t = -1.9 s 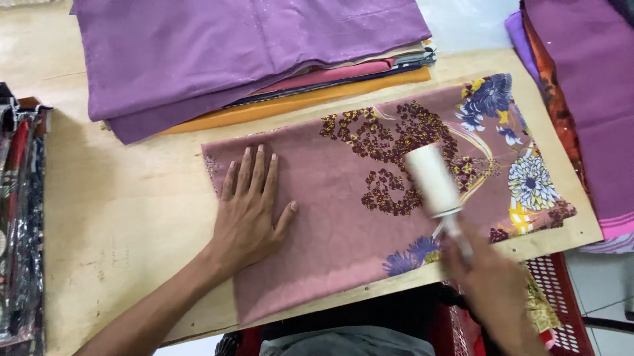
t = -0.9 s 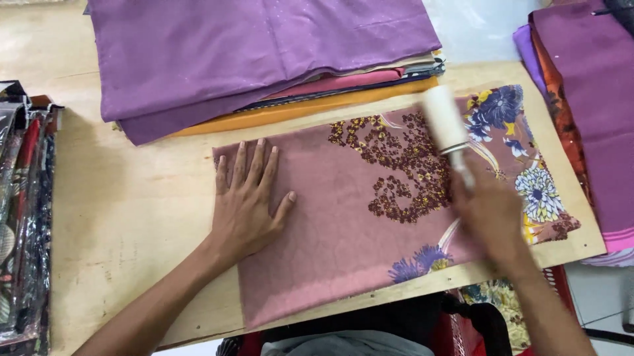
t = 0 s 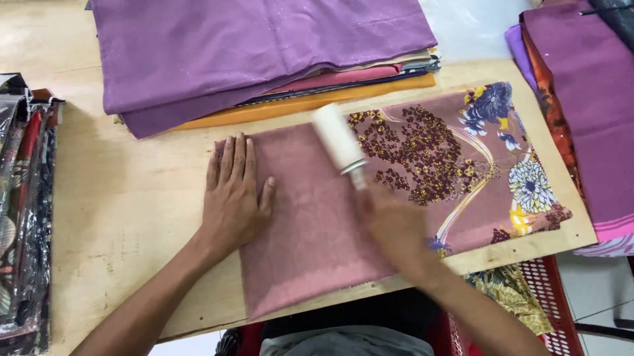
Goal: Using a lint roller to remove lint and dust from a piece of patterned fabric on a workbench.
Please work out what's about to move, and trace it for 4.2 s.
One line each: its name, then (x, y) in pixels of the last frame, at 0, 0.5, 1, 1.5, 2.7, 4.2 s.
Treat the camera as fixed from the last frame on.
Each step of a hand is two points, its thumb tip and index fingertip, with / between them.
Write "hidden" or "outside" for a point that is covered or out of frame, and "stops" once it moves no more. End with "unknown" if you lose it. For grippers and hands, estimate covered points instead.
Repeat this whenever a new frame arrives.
white lint roller: (345, 150) (514, 114) (396, 179) (503, 159) (408, 244) (489, 129)
left hand: (272, 183)/(251, 144) (276, 183)/(251, 141) (322, 227)/(310, 174) (328, 246)/(329, 195) (343, 282)/(345, 208) (299, 183)/(277, 139)
right hand: (363, 198)/(368, 187) (508, 156)/(515, 145) (411, 228)/(417, 208) (498, 212)/(511, 207) (431, 300)/(432, 273) (489, 182)/(495, 169)

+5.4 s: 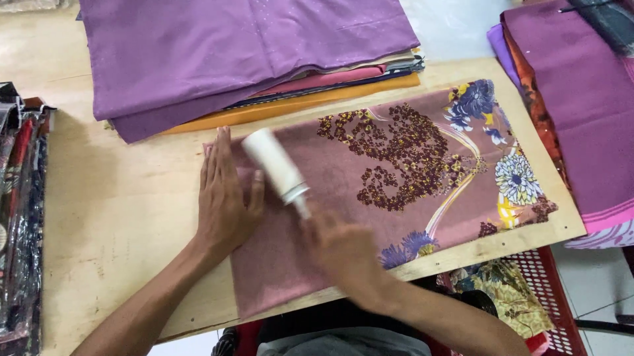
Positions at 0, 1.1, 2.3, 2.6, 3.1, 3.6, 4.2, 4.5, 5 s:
white lint roller: (281, 175) (346, 200) (381, 213) (518, 160) (361, 260) (559, 194) (443, 230) (543, 199) (369, 202)
left hand: (260, 177)/(228, 132) (298, 212)/(277, 162) (325, 251)/(316, 188) (328, 259)/(328, 196) (335, 275)/(329, 199) (336, 281)/(332, 202) (335, 281)/(327, 199) (333, 271)/(326, 196) (296, 197)/(274, 150)
right hand: (309, 225)/(303, 202) (376, 249)/(378, 222) (406, 264)/(411, 238) (518, 207)/(525, 198) (395, 307)/(392, 282) (554, 241)/(566, 232) (456, 287)/(464, 261) (536, 248)/(544, 237) (398, 253)/(399, 225)

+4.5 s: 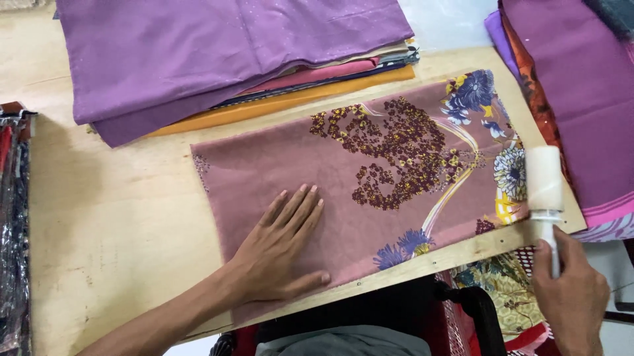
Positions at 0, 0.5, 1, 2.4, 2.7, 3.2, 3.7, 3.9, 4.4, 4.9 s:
white lint roller: (545, 194) (367, 201) (524, 136) (403, 177) (519, 138) (379, 243) (555, 187) (438, 225) (468, 214) (416, 206)
left hand: (331, 273)/(322, 198) (291, 198)/(267, 150) (290, 199)/(267, 151) (321, 247)/(307, 182) (321, 251)/(311, 188) (336, 288)/(327, 201) (334, 292)/(327, 203) (334, 291)/(327, 202) (332, 290)/(326, 202) (331, 283)/(309, 188)
right hand: (538, 245)/(546, 233) (397, 253)/(397, 224) (518, 187)/(530, 179) (423, 229)/(429, 210) (517, 187)/(527, 176) (409, 298)/(410, 269) (550, 239)/(559, 223) (461, 283)/(462, 260) (480, 271)/(483, 253) (432, 272)/(440, 252)

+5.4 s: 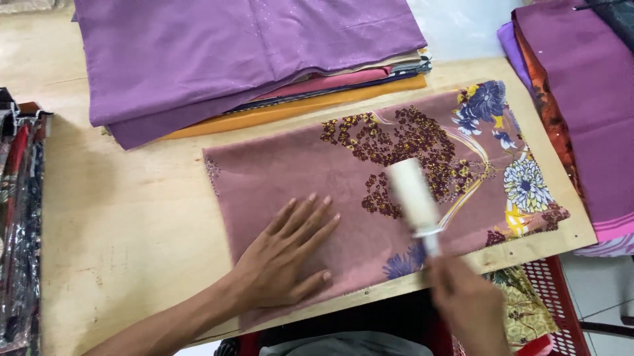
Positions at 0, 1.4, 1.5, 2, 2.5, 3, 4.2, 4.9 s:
white lint roller: (418, 208) (528, 187) (468, 209) (503, 216) (431, 200) (458, 171) (494, 106) (295, 189)
left hand: (333, 273)/(338, 213) (334, 277)/(346, 223) (333, 271)/(342, 217) (329, 264)/(336, 209) (307, 219)/(298, 171) (287, 203)/(277, 158) (276, 190)/(263, 147) (297, 231)/(260, 144)
right hand: (434, 267)/(438, 259) (523, 247)/(536, 225) (477, 272)/(487, 254) (507, 274)/(514, 268) (450, 266)/(455, 268) (461, 232)/(476, 224) (497, 152)/(503, 145) (317, 244)/(317, 215)

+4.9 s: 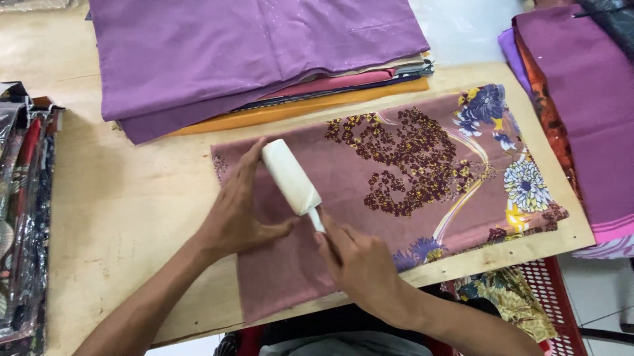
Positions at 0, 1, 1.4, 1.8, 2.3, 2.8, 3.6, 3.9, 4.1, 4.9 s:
white lint roller: (297, 186) (492, 112) (385, 142) (334, 166) (503, 113) (359, 193) (351, 224) (448, 174) (523, 160) (387, 246)
left hand: (299, 227)/(265, 141) (289, 206)/(259, 146) (296, 201)/(252, 138) (297, 209)/(276, 160) (296, 210)/(279, 164) (311, 228)/(302, 178) (305, 224)/(294, 175) (320, 243)/(315, 188) (320, 242)/(315, 186) (334, 273)/(336, 207)
right hand: (318, 239)/(319, 211) (492, 151)/(498, 146) (399, 190)/(405, 202) (353, 212)/(361, 189) (499, 153)/(506, 141) (387, 240)/(389, 232) (384, 266)/(390, 263) (458, 222)/(465, 211) (527, 201)/(532, 188) (410, 296)/(411, 273)

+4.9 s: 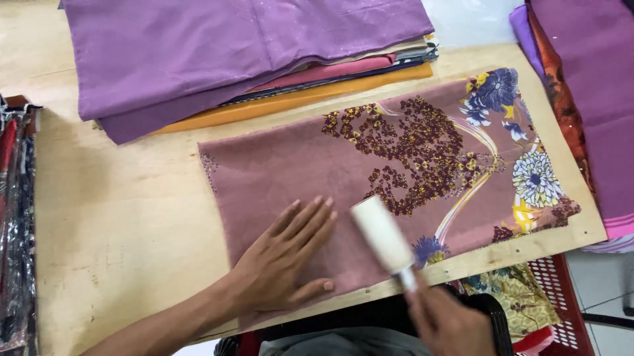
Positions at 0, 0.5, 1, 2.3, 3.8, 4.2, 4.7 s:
white lint roller: (389, 246) (574, 197) (375, 266) (559, 202) (483, 175) (335, 199) (542, 143)
left hand: (334, 282)/(335, 212) (338, 295)/(343, 221) (339, 295)/(329, 207) (339, 295)/(329, 205) (307, 221)/(292, 172) (272, 194)/(254, 149) (270, 195)/(254, 153)
right hand: (413, 298)/(414, 274) (565, 246)/(575, 227) (406, 312)/(406, 288) (555, 248)/(564, 230) (478, 234)/(489, 220) (367, 248)/(359, 222) (531, 186)/(539, 173)

